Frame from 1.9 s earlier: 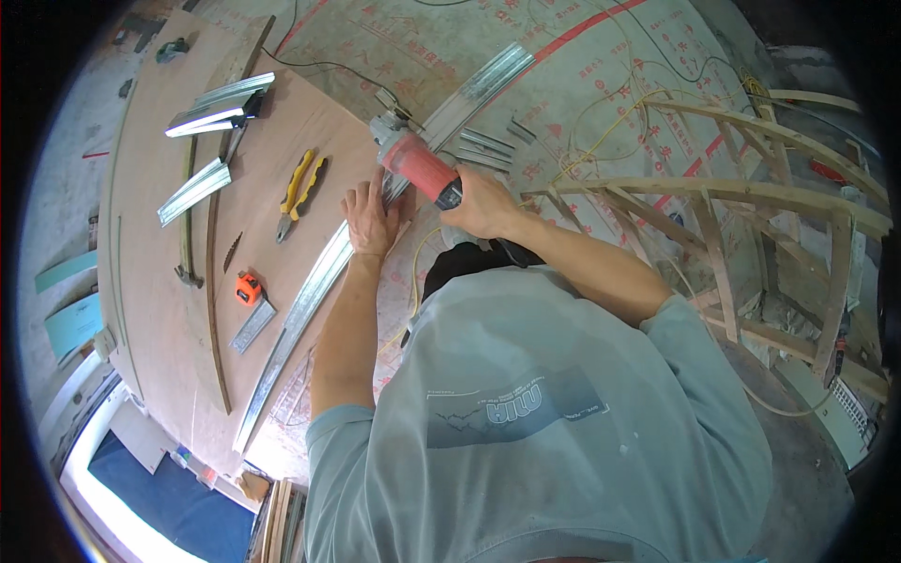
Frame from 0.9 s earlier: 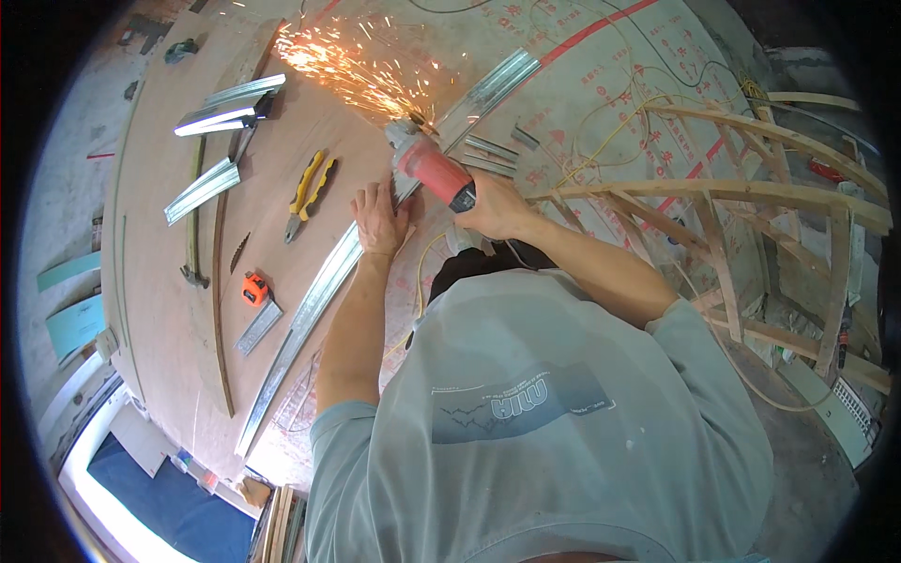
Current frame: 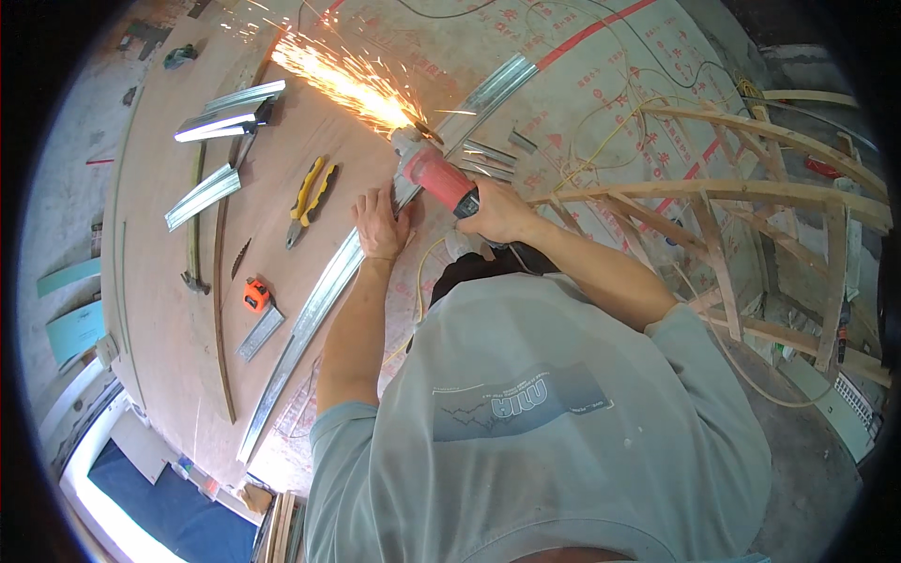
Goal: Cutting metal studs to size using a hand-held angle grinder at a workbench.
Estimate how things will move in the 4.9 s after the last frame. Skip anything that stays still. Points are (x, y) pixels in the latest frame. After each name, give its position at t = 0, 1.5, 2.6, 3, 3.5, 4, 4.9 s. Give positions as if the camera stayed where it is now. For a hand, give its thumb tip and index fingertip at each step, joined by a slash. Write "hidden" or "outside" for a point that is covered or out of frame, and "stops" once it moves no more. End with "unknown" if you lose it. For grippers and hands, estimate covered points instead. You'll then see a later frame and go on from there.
red angle grinder: (436, 172) (450, 185) (458, 187) (506, 196) (512, 168) (432, 155) (429, 163)
short metal stud: (401, 194) (401, 190) (396, 190) (367, 228) (376, 216) (409, 177) (405, 184)
left hand: (406, 211)/(391, 179) (408, 207)/(389, 180) (408, 204)/(389, 177) (384, 239)/(348, 207) (363, 260)/(342, 239) (421, 185)/(401, 162) (418, 186)/(401, 169)
right hand: (464, 225)/(473, 197) (478, 241)/(485, 217) (485, 240)/(492, 217) (517, 256)/(522, 241) (526, 232)/(528, 210) (459, 208)/(471, 182) (458, 216)/(471, 187)

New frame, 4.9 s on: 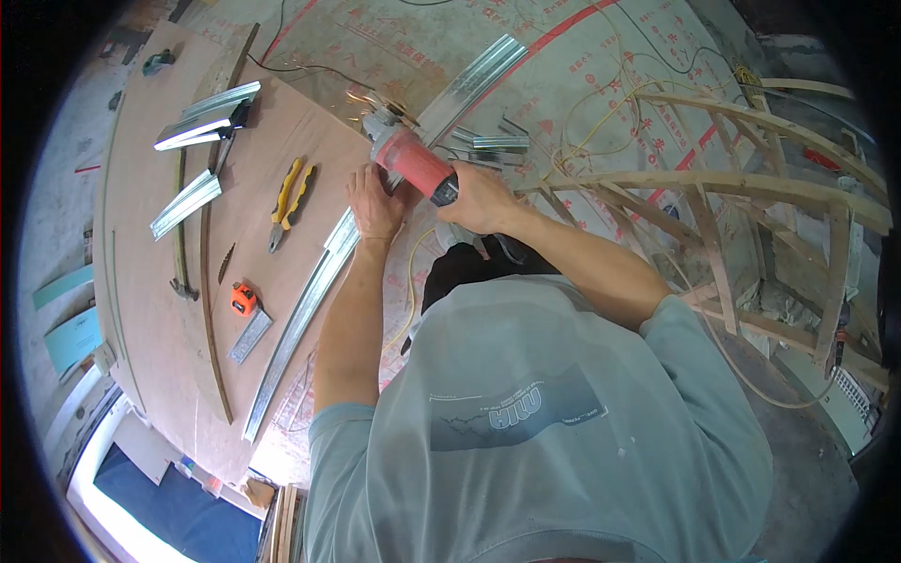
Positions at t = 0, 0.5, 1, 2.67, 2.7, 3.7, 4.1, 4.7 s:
red angle grinder: (411, 159) (417, 162) (423, 162) (435, 172) (436, 172) (444, 172) (462, 179) (502, 153)
short metal stud: (387, 180) (389, 180) (389, 177) (386, 181) (387, 180) (384, 180) (372, 189) (373, 195)
left hand: (402, 182)/(383, 165) (399, 186)/(386, 170) (401, 186)/(386, 161) (406, 180)/(387, 155) (406, 180)/(386, 155) (406, 180)/(389, 153) (409, 178)/(382, 151) (355, 264)/(326, 235)
right hand: (442, 213)/(456, 182) (448, 214)/(454, 182) (453, 219)/(463, 188) (468, 227)/(475, 198) (469, 228)/(475, 197) (475, 235)/(489, 208) (486, 238)/(493, 216) (520, 211)/(522, 188)

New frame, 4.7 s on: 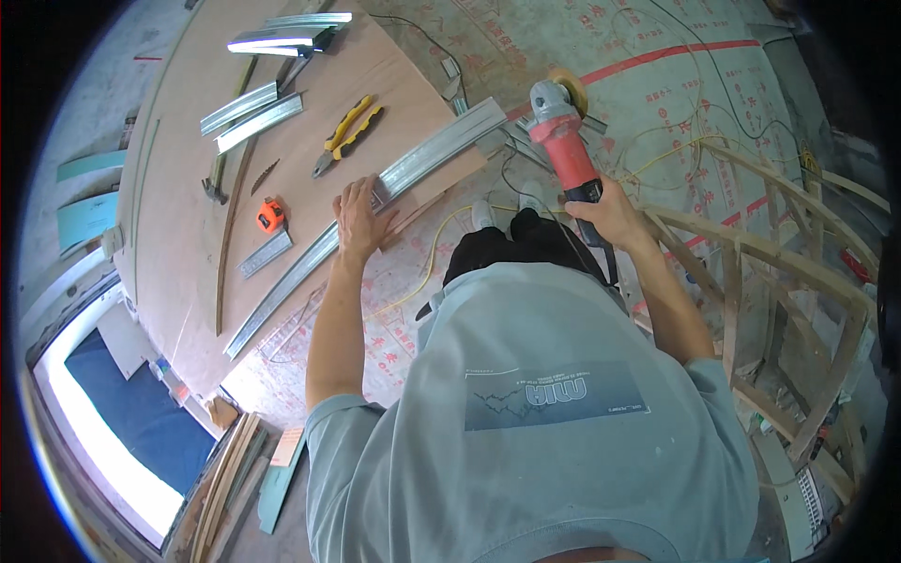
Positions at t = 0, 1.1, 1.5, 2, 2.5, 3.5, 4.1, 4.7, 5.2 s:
red angle grinder: (567, 152) (614, 147) (561, 142) (363, 201) (352, 293) (370, 278) (401, 284) (415, 277) (419, 274)
long metal stud: (327, 245) (327, 245) (327, 245) (327, 245) (327, 245) (355, 300) (406, 319) (411, 315) (413, 313)
short metal stud: (434, 151) (443, 146) (429, 157) (429, 157) (436, 155) (432, 171) (407, 196) (398, 192) (399, 193)
left hand: (392, 212)/(374, 176) (426, 181)/(404, 148) (529, 201)/(524, 170) (399, 198)/(386, 195) (368, 278)/(360, 275) (391, 275)/(385, 269) (418, 269)/(412, 270) (434, 258)/(427, 261) (437, 256)/(432, 260)
right hand: (568, 210)/(575, 191) (610, 200)/(612, 186) (554, 206)/(567, 180) (420, 260)/(418, 202) (459, 159)/(434, 134) (462, 165)/(424, 156) (434, 173)/(395, 188) (425, 179)/(387, 193) (424, 182)/(388, 195)

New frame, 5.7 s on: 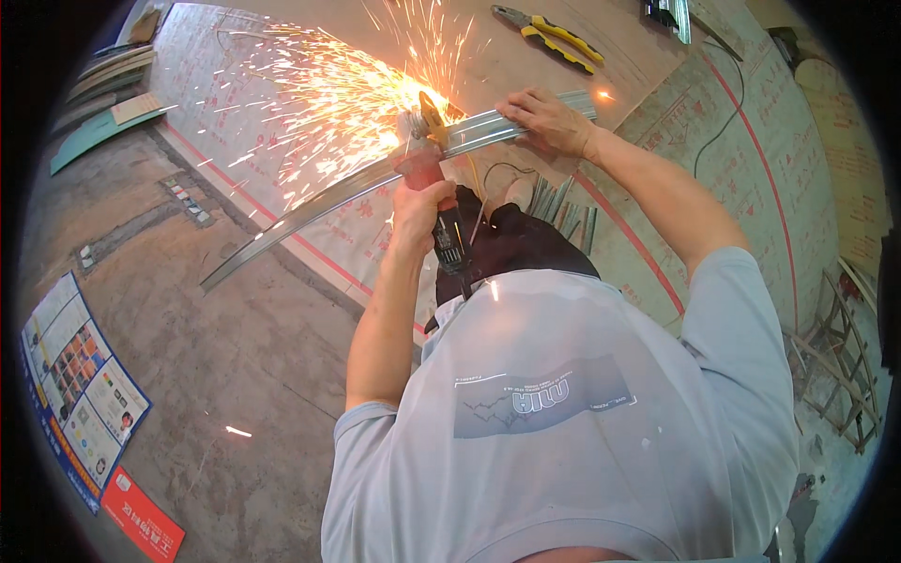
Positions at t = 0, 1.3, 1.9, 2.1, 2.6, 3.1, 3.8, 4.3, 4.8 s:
red angle grinder: (425, 170) (372, 180) (409, 176) (420, 167) (421, 169) (426, 175) (427, 181) (429, 185) (431, 190)
long metal stud: (374, 175) (387, 153) (360, 169) (371, 166) stops
left hand: (452, 182)/(443, 180) (399, 190)/(393, 188) (440, 185)/(428, 178) (448, 177)/(436, 172) (450, 178)/(439, 174) (454, 188)/(442, 182) (455, 195)/(444, 188) (455, 200)/(445, 195) (457, 204)/(447, 198)

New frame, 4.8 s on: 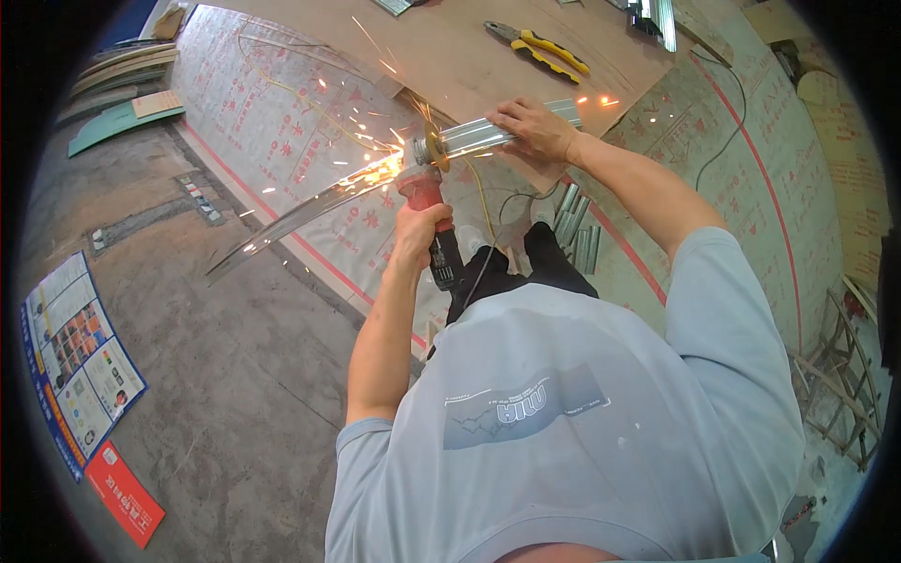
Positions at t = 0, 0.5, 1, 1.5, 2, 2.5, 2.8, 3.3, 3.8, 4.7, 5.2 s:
red angle grinder: (425, 194) (409, 193) (398, 197) (401, 174) (408, 160) (409, 165) (409, 166) (412, 169) (381, 185) (402, 125) (443, 83)
long metal stud: (372, 176) (365, 180) (354, 176) (361, 149) (366, 148) (364, 150) (364, 150) (367, 149) (338, 149) (445, 93) (472, 103)
short metal stud: (501, 128) (499, 131) (495, 124) (495, 115) (498, 117) (496, 118) (495, 118) (494, 116) (518, 123) (553, 160) (577, 180)
left hand: (450, 208)/(441, 203) (436, 203)/(425, 198) (425, 208)/(416, 203) (427, 183)/(419, 176) (433, 174)/(424, 168) (434, 175)/(426, 172) (435, 177)/(427, 173) (438, 185)/(430, 177) (408, 192)/(399, 183) (425, 143)/(420, 135) (448, 105)/(461, 94)
right hand: (507, 147)/(487, 117) (510, 147)/(489, 117) (509, 134)/(501, 115) (507, 121)/(510, 109) (504, 128)/(509, 113) (505, 125)/(509, 112) (507, 124)/(509, 112) (505, 126)/(507, 113) (534, 129)/(542, 120) (584, 186)/(592, 161) (596, 209)/(598, 207)

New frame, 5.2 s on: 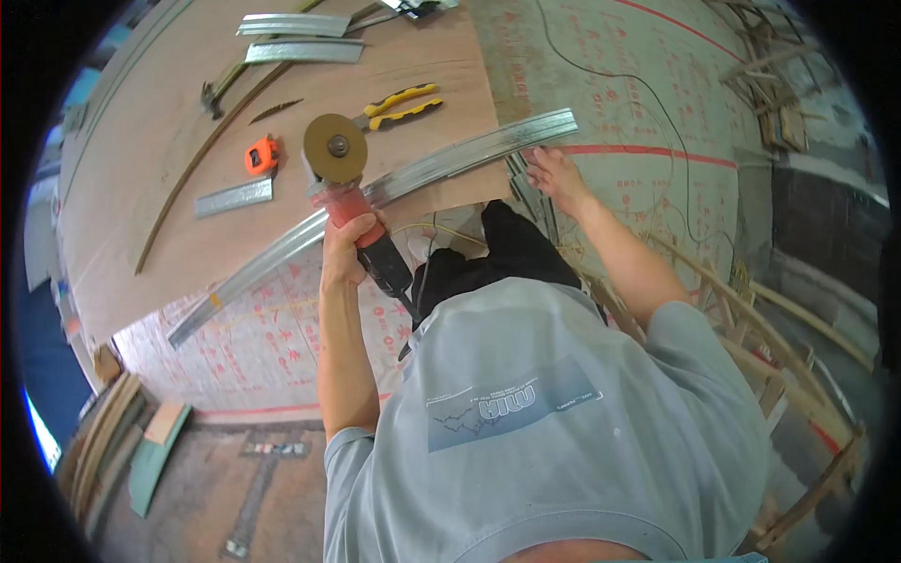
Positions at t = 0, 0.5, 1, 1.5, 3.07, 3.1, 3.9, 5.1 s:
red angle grinder: (349, 208) (350, 189) (348, 194) (345, 180) (558, 219) (554, 216) (505, 192) (507, 206)
long metal stud: (377, 193) (393, 178) (397, 180) (375, 170) stops
short metal stud: (500, 155) (495, 161) (527, 164) (559, 146) (486, 177) (488, 179) (463, 184) (465, 182)
left hand: (372, 218)/(368, 200) (373, 194)/(357, 162) (371, 197)/(355, 170) (367, 181)/(348, 154) (466, 192)/(473, 159) (466, 195)/(474, 162) stops
right hand: (534, 156)/(532, 153) (538, 139)/(534, 145) (559, 149)/(554, 156) (581, 133)/(572, 142) (528, 260)/(552, 242) (524, 260)/(548, 241) (488, 247)/(511, 230) (489, 260)/(511, 245)

